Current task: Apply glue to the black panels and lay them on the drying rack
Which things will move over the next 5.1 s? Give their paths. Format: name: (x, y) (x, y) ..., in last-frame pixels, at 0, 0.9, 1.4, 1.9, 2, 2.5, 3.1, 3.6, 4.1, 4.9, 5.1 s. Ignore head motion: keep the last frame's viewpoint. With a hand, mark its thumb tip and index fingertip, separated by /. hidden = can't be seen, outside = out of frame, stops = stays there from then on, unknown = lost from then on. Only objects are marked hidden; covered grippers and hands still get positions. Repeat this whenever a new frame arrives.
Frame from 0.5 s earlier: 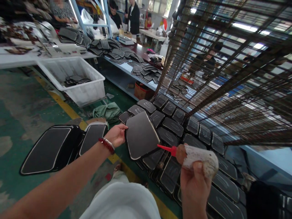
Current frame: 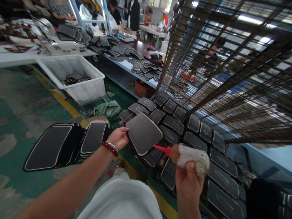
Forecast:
glue bottle with red nozzle: (188, 158) (170, 157) (154, 154) (167, 157) (167, 157) (174, 154) (197, 144) (196, 147) (186, 151) (169, 162) (166, 166)
black panel with pale edging: (143, 133) (138, 130) (146, 137) (149, 142) (147, 144) (137, 143) (132, 150) (133, 148) (132, 150) (128, 149) (127, 146)
left hand: (130, 131)/(133, 125) (125, 130)/(127, 124) (144, 144)/(148, 142) (121, 160)/(121, 156) (118, 144)/(118, 139) (131, 136)/(141, 125) (122, 142)/(134, 138) (126, 139)/(137, 133) (127, 140)/(137, 132) (125, 138)/(132, 132) (124, 135)/(129, 130)
right hand: (190, 160)/(195, 152) (177, 156)/(177, 149) (159, 152)/(156, 149) (172, 153)/(167, 149) (172, 152)/(167, 149) (181, 149)/(174, 144) (203, 144)/(201, 134) (201, 146)/(201, 142) (190, 150)/(191, 146) (172, 166)/(178, 151) (168, 171)/(176, 153)

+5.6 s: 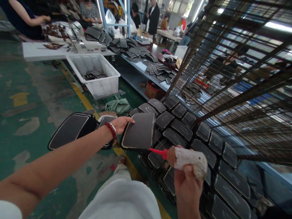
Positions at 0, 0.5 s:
glue bottle with red nozzle: (186, 159) (180, 136)
black panel with pale edging: (139, 131) (147, 140)
left hand: (134, 124)/(137, 122) (141, 135)/(142, 130)
right hand: (186, 162)/(194, 153) (182, 136)/(185, 132)

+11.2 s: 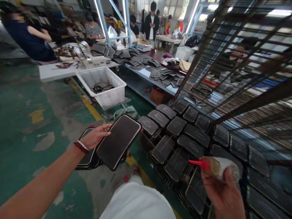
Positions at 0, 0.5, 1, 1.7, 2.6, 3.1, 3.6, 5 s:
glue bottle with red nozzle: (220, 168) (291, 190) outside outside outside (265, 217) (246, 214) (234, 194)
black panel with pale edging: (119, 141) (180, 193) (191, 203) (181, 186) (184, 183) (181, 175) (179, 162) (184, 147)
left hand: (111, 135)/(114, 127) (181, 169)/(190, 169) (191, 174)/(200, 175) (184, 163)/(190, 161) (182, 160)/(184, 151) (178, 154)/(180, 146) (173, 144)/(177, 139) (172, 145)/(172, 138)
right hand: (227, 166)/(219, 160) outside outside outside outside outside/(273, 209) outside/(253, 198) (244, 199)/(246, 188)

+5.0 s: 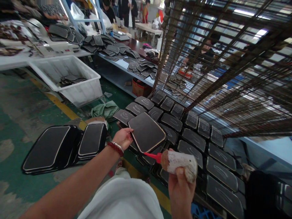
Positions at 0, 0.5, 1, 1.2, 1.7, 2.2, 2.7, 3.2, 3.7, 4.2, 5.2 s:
glue bottle with red nozzle: (177, 163) (178, 158) (162, 153) (166, 154) (170, 161) (201, 153) (205, 152) (200, 153) (191, 160) (184, 168) (177, 147)
black panel with pale edging: (146, 132) (143, 127) (151, 134) (152, 134) (146, 148) (131, 149) (134, 153) (138, 151) (140, 150) (141, 144) (147, 147)
left hand: (135, 131)/(136, 126) (132, 130)/(131, 126) (151, 140)/(153, 140) (154, 148)/(154, 146) (134, 129)/(137, 134) (124, 141)/(136, 135) (125, 143)/(138, 137) (131, 141)/(143, 134) (135, 139)/(145, 131) (136, 134)/(143, 129) (143, 140)/(149, 133)
right hand: (181, 165)/(188, 156) (184, 158)/(185, 151) (168, 152)/(164, 146) (171, 152)/(168, 146) (175, 156)/(168, 148) (207, 153)/(202, 143) (210, 152)/(212, 142) (204, 153)/(206, 148) (195, 161)/(196, 154) (187, 172)/(193, 157) (178, 151)/(186, 145)

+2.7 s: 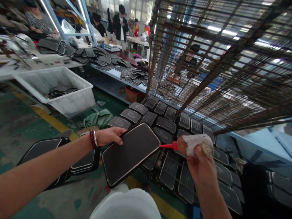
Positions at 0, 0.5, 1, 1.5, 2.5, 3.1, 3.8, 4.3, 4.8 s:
glue bottle with red nozzle: (193, 145) (191, 148) (183, 154) (178, 162) (170, 145) (175, 170) outside outside outside
black panel with pale edging: (131, 153) (135, 152) (137, 151) (137, 145) (143, 147) (148, 155) (195, 188) (199, 186) (196, 185)
left hand: (122, 146)/(134, 139) (128, 144)/(138, 136) (131, 142)/(141, 134) (133, 137)/(139, 132) (140, 142)/(145, 136) (145, 149)/(150, 144) (187, 186)/(186, 181) (195, 184)/(192, 179) (191, 177)/(189, 178)
right hand: (197, 144)/(199, 136) (193, 147)/(195, 143) (186, 154)/(187, 149) (180, 165)/(185, 152) (172, 147)/(178, 142) (178, 172)/(183, 163) outside unknown

